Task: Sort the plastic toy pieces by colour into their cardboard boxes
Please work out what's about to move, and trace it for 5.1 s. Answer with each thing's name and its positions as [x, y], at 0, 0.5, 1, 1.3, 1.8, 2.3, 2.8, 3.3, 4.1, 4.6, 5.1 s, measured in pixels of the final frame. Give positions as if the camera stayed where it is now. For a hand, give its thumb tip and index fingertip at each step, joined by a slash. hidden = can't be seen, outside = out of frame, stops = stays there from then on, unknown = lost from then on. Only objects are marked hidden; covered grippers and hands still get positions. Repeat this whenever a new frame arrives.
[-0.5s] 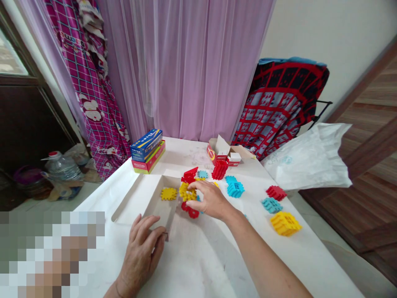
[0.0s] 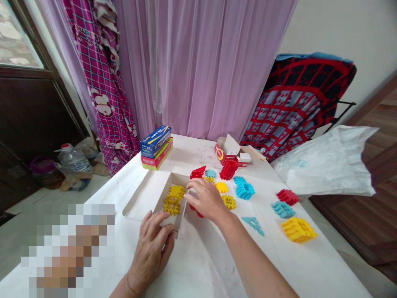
dark yellow square toy pieces: [229, 202] [229, 202] [228, 202] [229, 201] [195, 199] [171, 221] [171, 221] [171, 221] hidden hidden hidden
dark yellow square toy pieces: hidden hidden hidden hidden hidden [228, 203] [228, 203] [227, 204] [171, 219] stops
left hand: [169, 233]/[175, 232] [168, 233]/[175, 232] [169, 233]/[174, 231] [169, 233]/[175, 231] [167, 232]/[168, 222] [166, 234]/[167, 221] [167, 232]/[168, 221] [167, 232]/[164, 218] [168, 232]/[161, 215] [171, 231]/[163, 211] [171, 230]/[164, 211]
right hand: [186, 197]/[185, 193] [251, 203]/[247, 204] [231, 211]/[223, 196] [230, 210]/[223, 196] [197, 210]/[193, 193] [183, 205]/[181, 197] [234, 209]/[225, 197] [229, 210]/[223, 197] [203, 195]/[200, 193] [298, 212]/[299, 205] unknown

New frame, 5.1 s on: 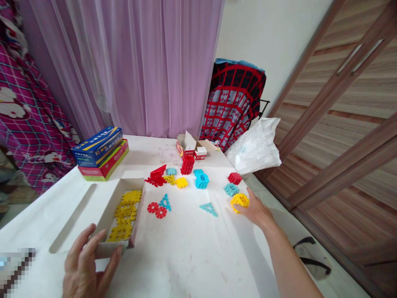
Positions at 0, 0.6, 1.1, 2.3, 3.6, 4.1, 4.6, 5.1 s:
yellow triangle toy pieces: [170, 180] [170, 180] [167, 180] [131, 198] stops
solid yellow square toy pieces: [182, 183] [182, 183] [182, 183] [182, 183] [182, 183] [179, 184] [142, 191] [125, 210]

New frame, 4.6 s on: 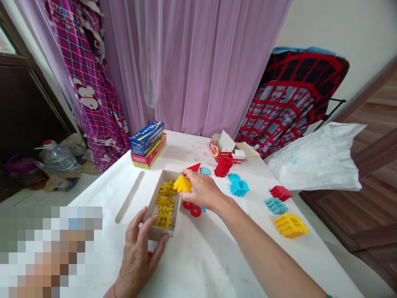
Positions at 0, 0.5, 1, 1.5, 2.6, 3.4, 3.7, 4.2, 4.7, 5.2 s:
solid yellow square toy pieces: [182, 184] [165, 198] stops
bright yellow square toy pieces: [291, 222] [291, 222] [291, 222] [291, 221] [170, 183] stops
bright yellow square toy pieces: hidden hidden hidden hidden [287, 223] [287, 223] [289, 222] [234, 203] [162, 209] [161, 215]
right hand: [183, 193]/[181, 175] [174, 195]/[172, 176] [288, 198]/[285, 194] [291, 220]/[295, 213] [174, 186]/[171, 167] [292, 219]/[301, 210] [286, 222]/[294, 214] [233, 210]/[232, 190] [162, 216]/[161, 193] [251, 207]/[247, 201]

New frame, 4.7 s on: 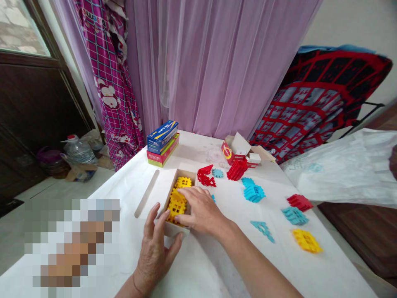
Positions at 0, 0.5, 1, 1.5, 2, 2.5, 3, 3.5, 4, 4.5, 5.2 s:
bright yellow square toy pieces: [306, 241] [306, 241] [306, 241] [308, 236] [286, 222] [191, 187] [189, 184] [183, 196] [179, 196] [182, 191] [181, 190]
right hand: [178, 214]/[177, 191] [269, 214]/[263, 207] [314, 239]/[326, 233] [305, 241]/[309, 232] [279, 224]/[280, 212] [192, 198]/[188, 176] [190, 194]/[187, 174] [183, 211]/[181, 189] [190, 188]/[183, 188] [193, 182]/[187, 183] [187, 181]/[183, 183]

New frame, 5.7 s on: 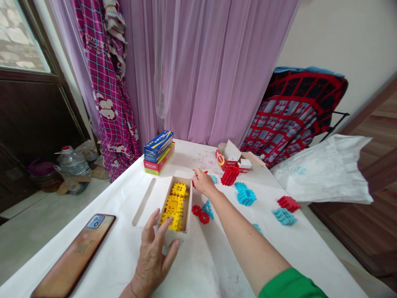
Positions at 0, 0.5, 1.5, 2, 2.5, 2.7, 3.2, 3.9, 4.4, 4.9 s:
long red cardboard box: [176, 209] [173, 210] [173, 217] [170, 218] [169, 218] [171, 215] stops
left hand: [172, 237]/[170, 220] [162, 235]/[161, 218] [144, 232]/[141, 216] [145, 226]/[146, 219] [143, 224]/[147, 220] [139, 222]/[144, 218] [141, 179]/[138, 175] [142, 203]/[142, 203] [145, 227]/[146, 219] [144, 218]/[145, 213]
right hand: [195, 178]/[191, 170] [196, 183]/[195, 181] [208, 196]/[198, 195] [196, 206]/[192, 206] [195, 204]/[190, 201] [197, 198]/[191, 197] [187, 174]/[185, 169] [198, 186]/[192, 187] [198, 212]/[193, 210] [195, 208]/[189, 202]

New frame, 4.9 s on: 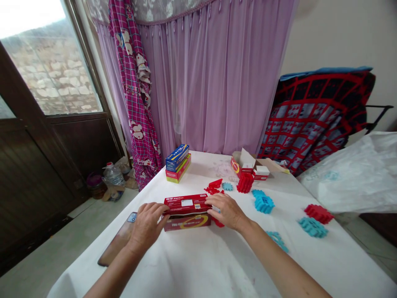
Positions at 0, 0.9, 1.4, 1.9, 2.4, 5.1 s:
long red cardboard box: [187, 213] [187, 212] [187, 212] [188, 211] [188, 210] [217, 164]
small red and white carton: [243, 163] [243, 163] [243, 163] [243, 163] [243, 163] [243, 133]
left hand: [168, 214]/[169, 211] [170, 222]/[174, 213] [169, 217]/[174, 212] [171, 213]/[174, 212] [171, 216]/[172, 198] [245, 110]/[238, 111]
right hand: [209, 210]/[204, 204] [205, 216]/[202, 210] [205, 215]/[201, 210] [205, 214]/[202, 211] [213, 214]/[208, 206] [230, 215]/[226, 213]

